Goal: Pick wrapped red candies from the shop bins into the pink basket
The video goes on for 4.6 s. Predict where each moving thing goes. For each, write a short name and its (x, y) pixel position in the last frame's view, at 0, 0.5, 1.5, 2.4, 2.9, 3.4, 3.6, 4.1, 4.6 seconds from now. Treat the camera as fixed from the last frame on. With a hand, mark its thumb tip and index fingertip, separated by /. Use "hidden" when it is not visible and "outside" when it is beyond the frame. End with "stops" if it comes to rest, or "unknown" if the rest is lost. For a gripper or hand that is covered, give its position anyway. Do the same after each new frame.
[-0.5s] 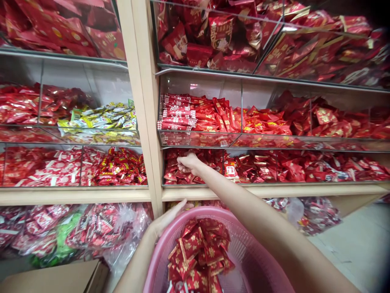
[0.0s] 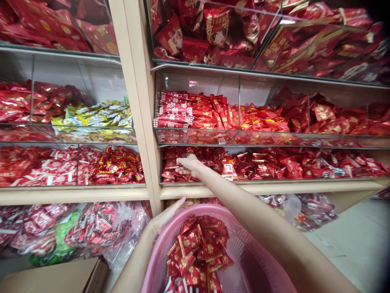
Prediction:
pink plastic basket: (216, 260) (220, 273) hidden (218, 279) (213, 272) (211, 249) (211, 250) (201, 249) (205, 253)
red and gold wrapped candy: hidden (199, 195) (202, 228) hidden hidden hidden hidden hidden hidden
right hand: (176, 163)/(177, 161) (206, 194)/(208, 179) (206, 235)/(205, 220) (309, 281)/(303, 255) unknown

